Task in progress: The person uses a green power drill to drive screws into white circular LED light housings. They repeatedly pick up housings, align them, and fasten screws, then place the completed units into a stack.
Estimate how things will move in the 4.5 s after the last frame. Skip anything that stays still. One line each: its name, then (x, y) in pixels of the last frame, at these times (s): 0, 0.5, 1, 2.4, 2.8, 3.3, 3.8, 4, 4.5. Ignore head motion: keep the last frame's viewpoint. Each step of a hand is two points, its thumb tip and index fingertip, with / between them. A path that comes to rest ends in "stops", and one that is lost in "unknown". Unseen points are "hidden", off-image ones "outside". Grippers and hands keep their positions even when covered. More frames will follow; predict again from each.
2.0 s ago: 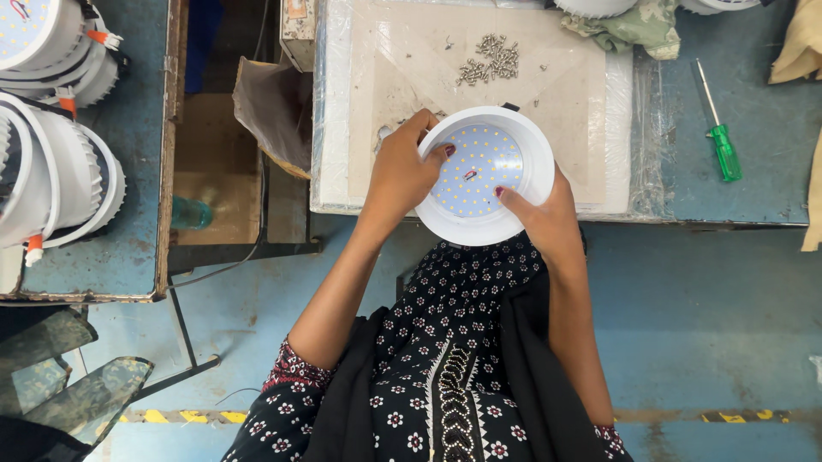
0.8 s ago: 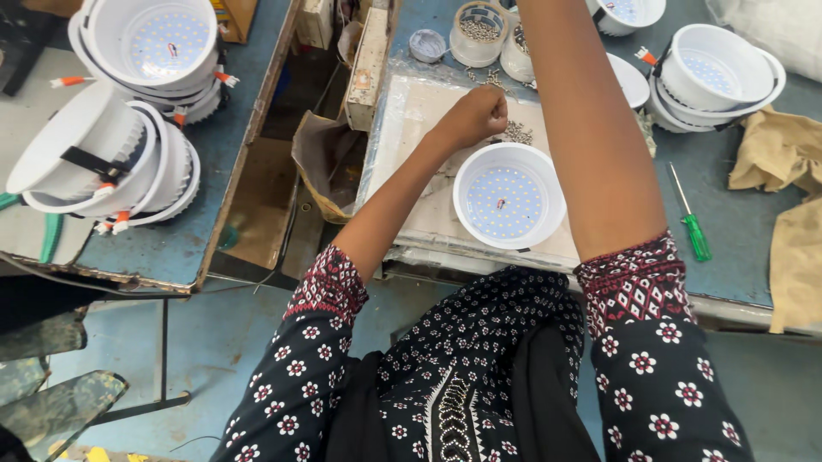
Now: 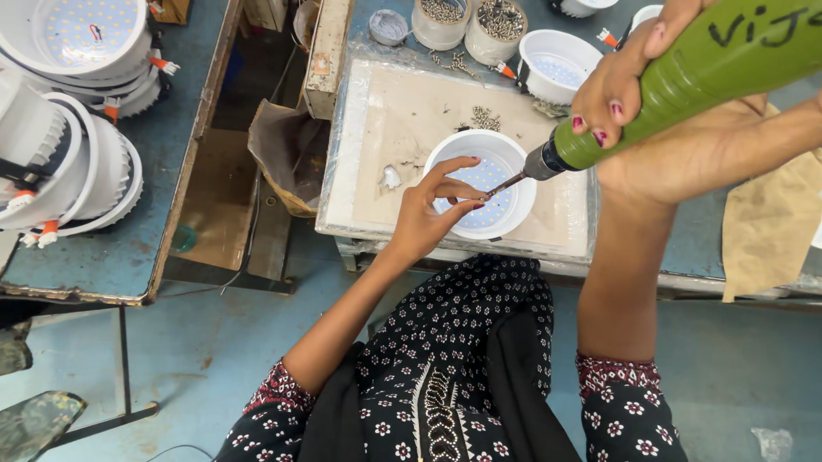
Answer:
green power drill: (687, 74) (676, 89) (682, 106) (648, 112) (648, 105) (672, 77) (676, 70) (684, 70) (653, 66)
small metal screw: (487, 198) (486, 199) (505, 205) (505, 198) (507, 201) hidden hidden hidden hidden
left hand: (477, 205)/(475, 160) (481, 205)/(471, 160) (469, 183)/(438, 134) (445, 164)/(432, 176) (445, 162)/(432, 173) (472, 104)/(466, 98) (484, 107)/(479, 104) (489, 127)/(482, 123) (503, 173)/(505, 157)
right hand: outside/(661, 78) outside/(651, 96) (818, 142)/(649, 116) (711, 154)/(601, 124) (714, 138)/(602, 114) (790, 121)/(645, 76) (791, 101)/(636, 77) (818, 98)/(655, 66) (815, 77)/(677, 38)

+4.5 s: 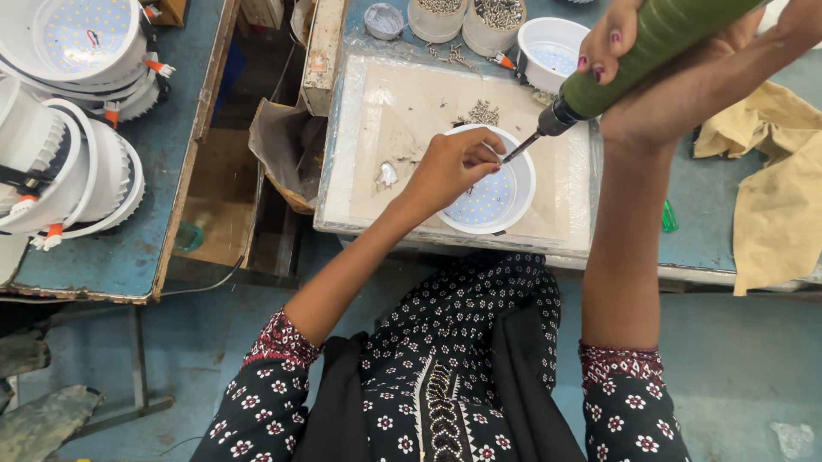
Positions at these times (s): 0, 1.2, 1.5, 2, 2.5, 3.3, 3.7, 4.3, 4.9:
green power drill: (636, 51) (654, 46) (649, 45) (651, 46) (671, 48) (622, 34) (607, 36) (601, 39) (693, 60)
left hand: (494, 168)/(496, 151) (490, 172)/(473, 142) (490, 172)/(473, 138) (489, 169)/(472, 141) (496, 174)/(478, 148) (449, 156)/(433, 174) (447, 157)/(431, 175) (446, 160)/(429, 176) (506, 183)/(501, 173)
right hand: (799, 55)/(659, 22) outside (809, 64)/(650, 29) outside/(654, 33) outside/(678, 33) (707, 40)/(595, 35) (687, 39)/(582, 37) (698, 31)/(578, 39) outside/(693, 42)

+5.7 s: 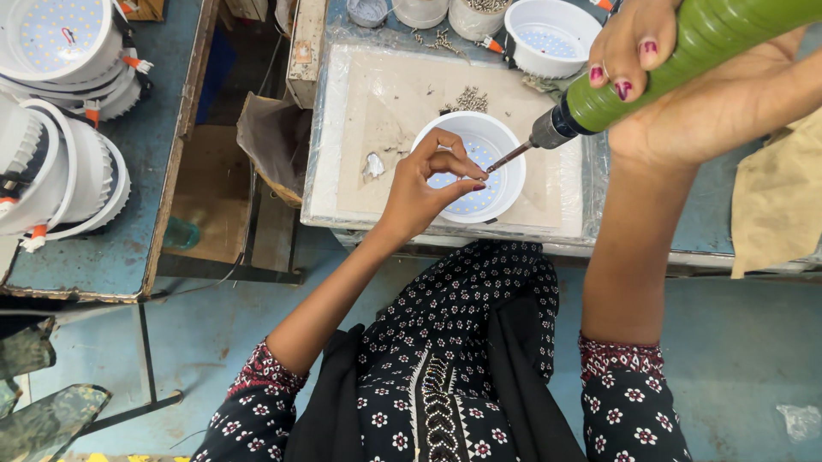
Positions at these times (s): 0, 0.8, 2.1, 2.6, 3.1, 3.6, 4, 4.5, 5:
green power drill: (681, 51) (660, 57) (561, 91) (564, 83) (568, 80) (574, 89) (559, 111) (580, 73) (615, 57)
small metal screw: (485, 173) (477, 181) (434, 203) (435, 199) (435, 191) (435, 191) (433, 192) hidden hidden
left hand: (477, 185)/(461, 159) (471, 185)/(447, 159) (421, 146)/(415, 167) (421, 147)/(413, 168) (421, 146)/(413, 168) (420, 145)/(414, 166) (421, 148)/(414, 170) (415, 143)/(410, 164) (454, 102)/(446, 96)
right hand: outside/(697, 16) outside/(675, 42) (629, 111)/(510, 109) (632, 104)/(513, 112) (642, 92)/(521, 111) (642, 109)/(518, 118) (612, 143)/(506, 122) (649, 92)/(524, 104) (727, 72)/(572, 49)

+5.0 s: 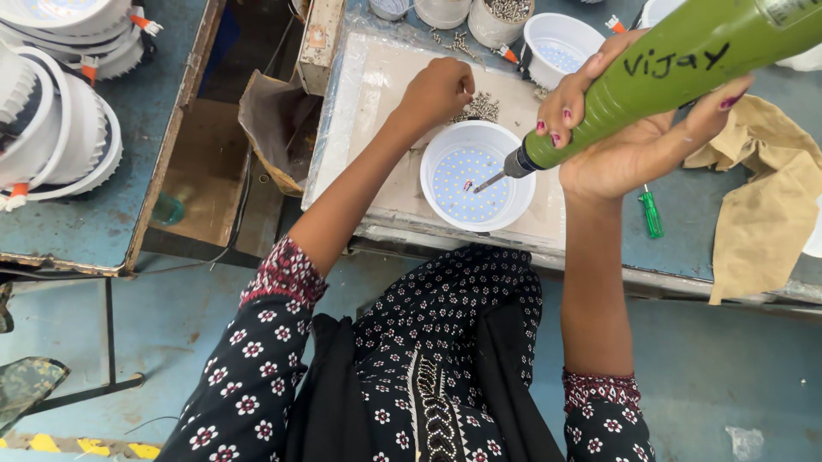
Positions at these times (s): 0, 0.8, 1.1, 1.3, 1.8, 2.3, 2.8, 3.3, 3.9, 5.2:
green power drill: (661, 74) (683, 71) (671, 64) (665, 66) (650, 71) (577, 39) (563, 43) (560, 57) (664, 51) (634, 56)
small metal screw: hidden (483, 175) (489, 171) (488, 172) (480, 173) (467, 155) (463, 151) (462, 152) hidden hidden
left hand: (471, 99)/(465, 92) (476, 174)/(472, 150) (479, 178)/(477, 150) (479, 179)/(476, 151) (481, 177)/(478, 151) (445, 143)/(435, 154) (449, 144)/(438, 161) (451, 146)/(434, 166) (453, 147)/(437, 167) (453, 152)/(436, 170)
right hand: (771, 102)/(618, 61) outside/(690, 45) outside/(688, 41) (816, 85)/(671, 56) (810, 69)/(663, 39) (667, 56)/(541, 40) (643, 60)/(524, 53) (634, 82)/(520, 68) (650, 61)/(616, 46) (584, 53)/(590, 67)

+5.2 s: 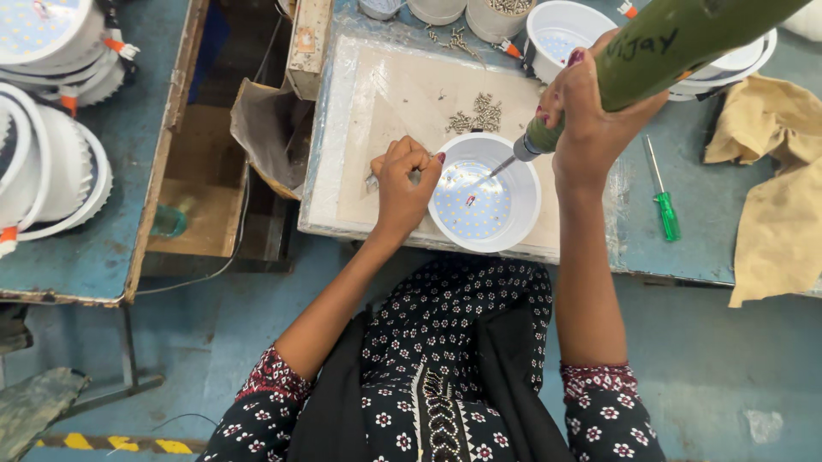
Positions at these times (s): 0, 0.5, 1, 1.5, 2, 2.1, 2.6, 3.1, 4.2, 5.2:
white round LED light housing: (483, 193) (483, 193) (483, 193) (483, 193) (483, 193) (483, 193) (483, 193) (483, 193) (508, 184) (489, 154)
green power drill: (636, 58) (686, 152) (681, 156) (673, 193) (676, 171) (671, 165) (638, 166) (627, 194) (534, 5) (534, 5)
left hand: (442, 162)/(426, 181) (439, 160)/(423, 181) (440, 161)/(422, 183) (443, 165)/(425, 184) (445, 162)/(426, 184) (445, 163)/(426, 185) (445, 161)/(426, 184) (444, 160)/(427, 183) (481, 241)/(485, 229) (468, 171)/(466, 158)
right hand: (578, 56)/(585, 71) (618, 142)/(636, 139) (623, 142)/(636, 142) (613, 162)/(654, 160) (610, 150)/(647, 149) (606, 147)/(633, 148) (558, 149)/(577, 152) (539, 172)/(580, 171) (676, 7)/outside (574, 142)/(542, 139)

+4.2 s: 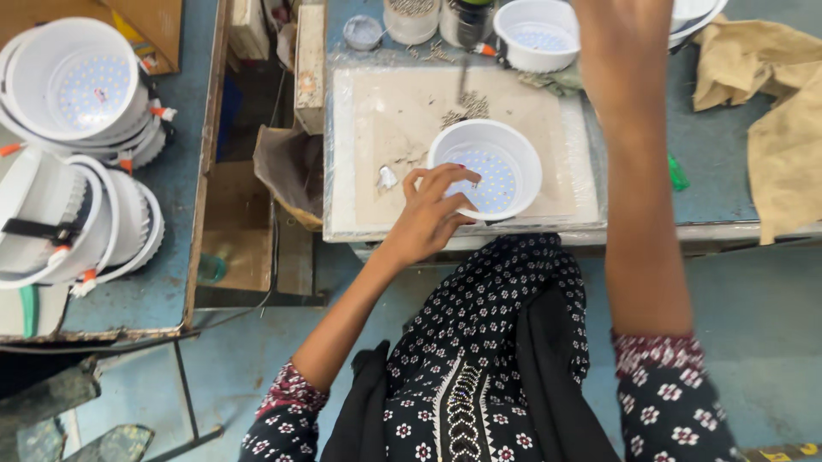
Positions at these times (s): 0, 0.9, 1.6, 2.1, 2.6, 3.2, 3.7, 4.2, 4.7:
white round LED light housing: (484, 169) (466, 150) (461, 174) stops
green power drill: (471, 19) (471, 19) (471, 19) (491, 15) (567, 31) (560, 37) (560, 34) (567, 36) (552, 30)
left hand: (470, 223)/(470, 211) (447, 165)/(445, 158) (454, 221)/(425, 125) (465, 216)/(438, 131) (464, 214)/(437, 133) (462, 212)/(436, 132) (463, 212)/(437, 131) (464, 212)/(439, 132) (468, 185)/(466, 169)
right hand: outside (533, 121)/(507, 127) outside outside (617, 26)/(529, 35) (614, 42)/(530, 43) (613, 38)/(526, 38) (496, 53)/(533, 23) (493, 31)/(510, 42)

